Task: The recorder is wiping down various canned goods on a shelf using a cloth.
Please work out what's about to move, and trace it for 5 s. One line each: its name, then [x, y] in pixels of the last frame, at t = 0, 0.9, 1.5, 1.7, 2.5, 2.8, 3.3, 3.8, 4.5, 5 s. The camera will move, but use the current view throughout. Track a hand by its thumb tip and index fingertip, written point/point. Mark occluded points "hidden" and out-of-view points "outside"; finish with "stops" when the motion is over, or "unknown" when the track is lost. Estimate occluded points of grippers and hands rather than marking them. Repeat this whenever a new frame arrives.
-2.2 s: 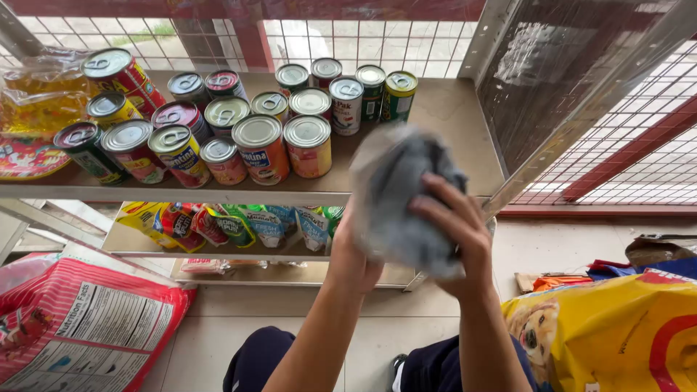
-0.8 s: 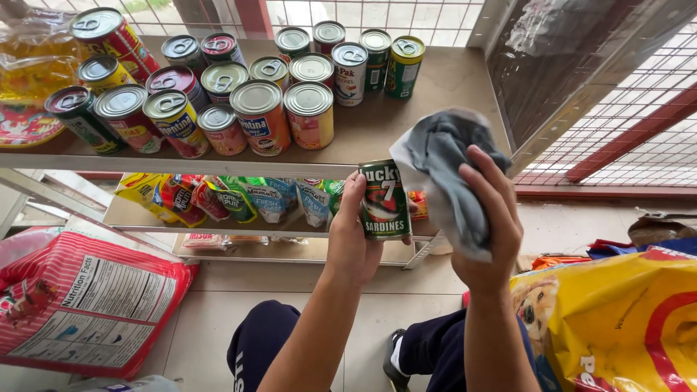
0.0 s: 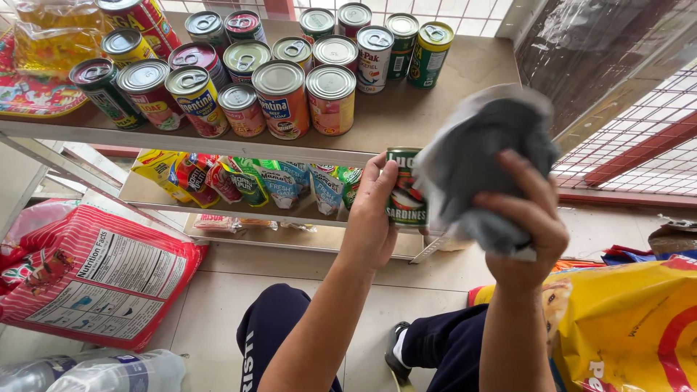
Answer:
gray and white cloth: [487, 169] [420, 213] [437, 182] [443, 205] [436, 246] [459, 195] [439, 225] [459, 195] [432, 217] [451, 189]
green Lucky 7 sardine can: [406, 188] [388, 145] [389, 199] [387, 164] [401, 160] [390, 190] [395, 167] [396, 191] [392, 190] [390, 190]
left hand: [386, 162]/[397, 153] [377, 168]/[381, 139] [385, 174]/[398, 153] [372, 175]/[390, 162] [368, 161]/[410, 164] [376, 169]/[395, 152] [378, 176]/[401, 162] [385, 168]/[406, 159] [392, 178]/[413, 155] [377, 175]/[393, 154]
right hand: [473, 207]/[472, 199] [426, 254]/[422, 229] [457, 215]/[455, 177] [444, 261]/[450, 203] [450, 261]/[435, 237] [455, 237]/[460, 198] [452, 272]/[432, 229] [446, 214]/[452, 194] [423, 241]/[445, 216] [446, 203]/[478, 204]

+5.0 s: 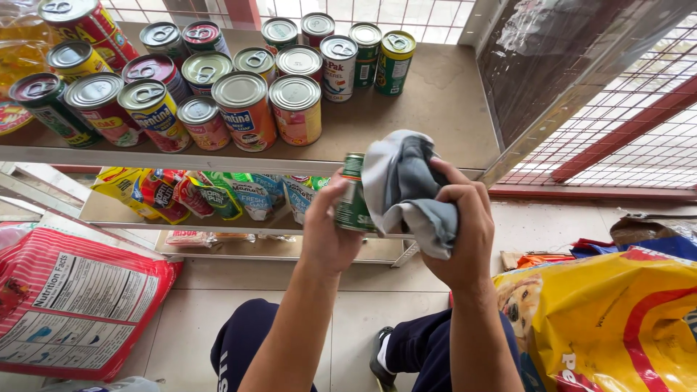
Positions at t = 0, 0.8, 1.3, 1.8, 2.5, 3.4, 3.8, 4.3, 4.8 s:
gray and white cloth: [408, 191] [419, 203] [388, 226] [411, 199] [415, 184] [417, 198] [404, 199] [405, 250] [399, 216]
green Lucky 7 sardine can: [355, 194] [355, 194] [369, 166] [352, 199] [360, 194] [354, 182] [347, 183] [364, 176] [366, 173]
left hand: [342, 180]/[357, 158] [334, 180]/[354, 159] [342, 187]/[361, 163] [344, 180]/[361, 177] [341, 180]/[361, 180] [335, 174]/[361, 178] [322, 165]/[356, 166] [351, 178]/[366, 164] [351, 178]/[365, 174]
right hand: [404, 205]/[435, 204] [413, 236]/[422, 210] [398, 266]/[387, 229] [405, 229]/[412, 198] [404, 215]/[415, 180] [420, 224]/[420, 199] [408, 219]/[407, 202] [415, 255]/[402, 245] [410, 233]/[401, 215]

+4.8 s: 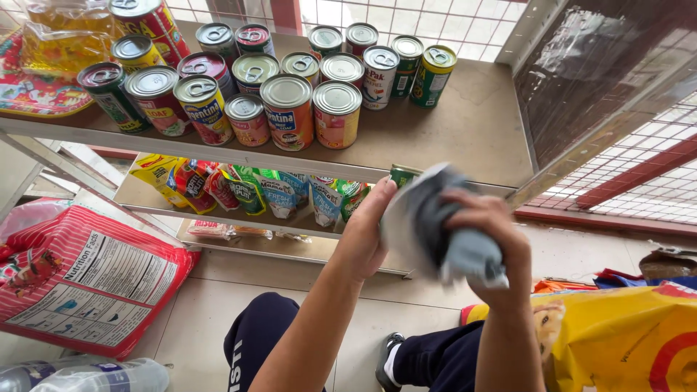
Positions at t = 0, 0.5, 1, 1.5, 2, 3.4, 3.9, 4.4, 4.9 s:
gray and white cloth: [438, 225] [469, 192] [447, 265] [431, 230] [472, 196] [448, 267] [451, 225] [472, 194] [472, 205]
green Lucky 7 sardine can: [404, 180] [401, 198] [408, 185] [405, 181] [400, 200] [422, 193] [401, 203] stops
left hand: [389, 184]/[402, 180] [386, 182]/[402, 172] [380, 178]/[414, 187] [388, 181]/[409, 189] [382, 186]/[405, 184] [396, 196]/[411, 177] [395, 192]/[410, 178] [401, 194]/[404, 175] [393, 186]/[409, 180]
right hand: [448, 244]/[440, 225] [457, 215]/[472, 198] [472, 289]/[455, 274] [425, 252]/[434, 226] [458, 211]/[470, 203] [456, 293]/[455, 277] [455, 243]/[450, 226] [456, 212]/[474, 198] [478, 222]/[474, 214]

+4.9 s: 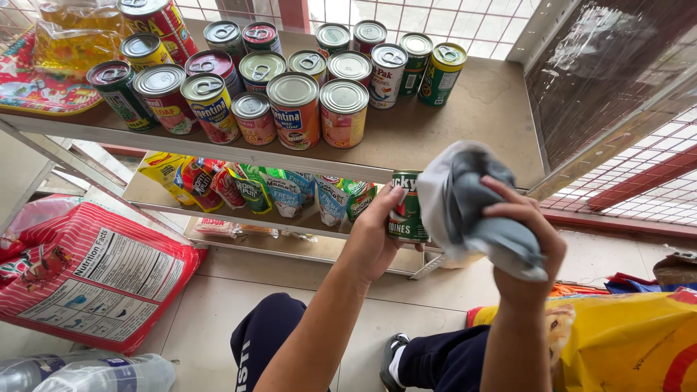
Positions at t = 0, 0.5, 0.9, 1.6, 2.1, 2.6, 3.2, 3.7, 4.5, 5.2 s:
gray and white cloth: [475, 207] [468, 266] [450, 273] [467, 241] [449, 232] [477, 210] [456, 214] [470, 220] [453, 266] [455, 237]
green Lucky 7 sardine can: [408, 207] [408, 200] [418, 191] [408, 197] [408, 191] [411, 214] [405, 213] [406, 207] [415, 192] [405, 209]
left hand: [397, 188]/[413, 181] [387, 187]/[399, 174] [403, 195]/[426, 201] [392, 196]/[406, 174] [399, 196]/[410, 180] [402, 199]/[409, 182] [406, 207]/[413, 183] [398, 194]/[410, 177] [405, 199]/[415, 191] [402, 196]/[408, 182]
right hand: [480, 224]/[477, 216] [488, 270]/[469, 268] [463, 300]/[459, 284] [491, 291]/[476, 247] [453, 242]/[450, 235] [483, 227]/[484, 220] [452, 228]/[460, 218] [469, 243]/[472, 230] [473, 290]/[458, 265] [456, 248]/[455, 241]

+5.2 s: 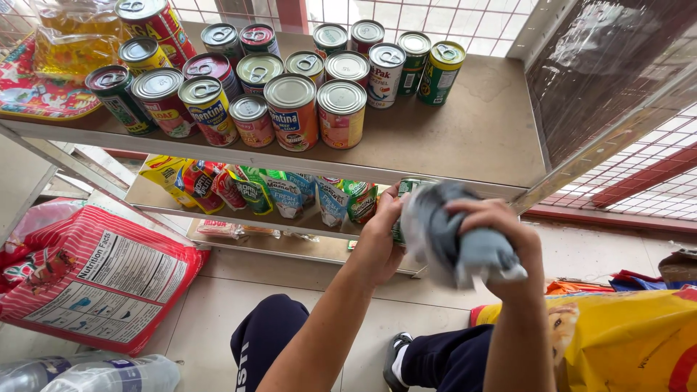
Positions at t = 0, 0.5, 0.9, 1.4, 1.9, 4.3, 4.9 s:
gray and white cloth: [455, 234] [466, 190] [463, 193] [488, 190] [461, 222] hidden hidden
green Lucky 7 sardine can: [405, 207] [417, 213] [411, 209] [413, 209] [398, 204] outside outside
left hand: [401, 194]/[407, 179] [395, 188]/[422, 195] [397, 189]/[413, 196] [400, 194]/[413, 185] [391, 192]/[403, 182] outside outside
right hand: [456, 245]/[455, 238] [466, 213]/[473, 205] [465, 211]/[470, 200] [488, 201]/[498, 198] [458, 253]/[467, 233] unknown

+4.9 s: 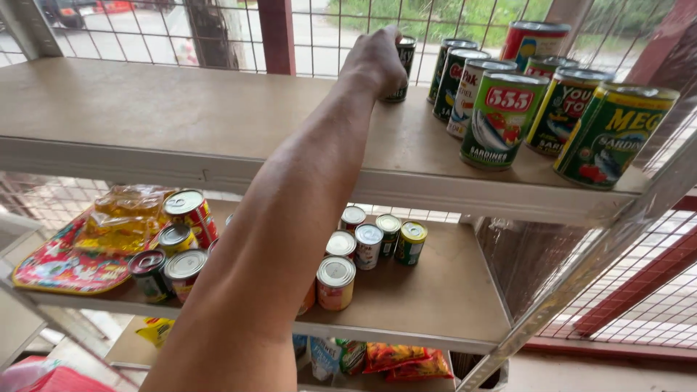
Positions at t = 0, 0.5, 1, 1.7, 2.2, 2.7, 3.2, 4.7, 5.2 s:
gray and white cloth: hidden outside outside outside outside outside outside outside [424, 349]
green Lucky 7 sardine can: [400, 70] [417, 134] hidden hidden hidden hidden hidden hidden hidden
green Lucky 7 sardine can: [387, 235] [387, 235] hidden hidden [400, 341] [410, 365] [410, 365] [394, 384] [363, 351]
green and yellow Mega sardine can: [411, 243] [411, 243] [411, 243] [423, 264] [411, 302] [420, 313] [433, 316] stops
left hand: [393, 78]/[402, 41] [449, 184]/[448, 182] [417, 265]/[398, 215] [432, 265]/[410, 237] [415, 303]/[393, 271] [415, 317]/[414, 275] [445, 317]/[429, 273] [396, 345]/[370, 307] [353, 313]/[374, 306]

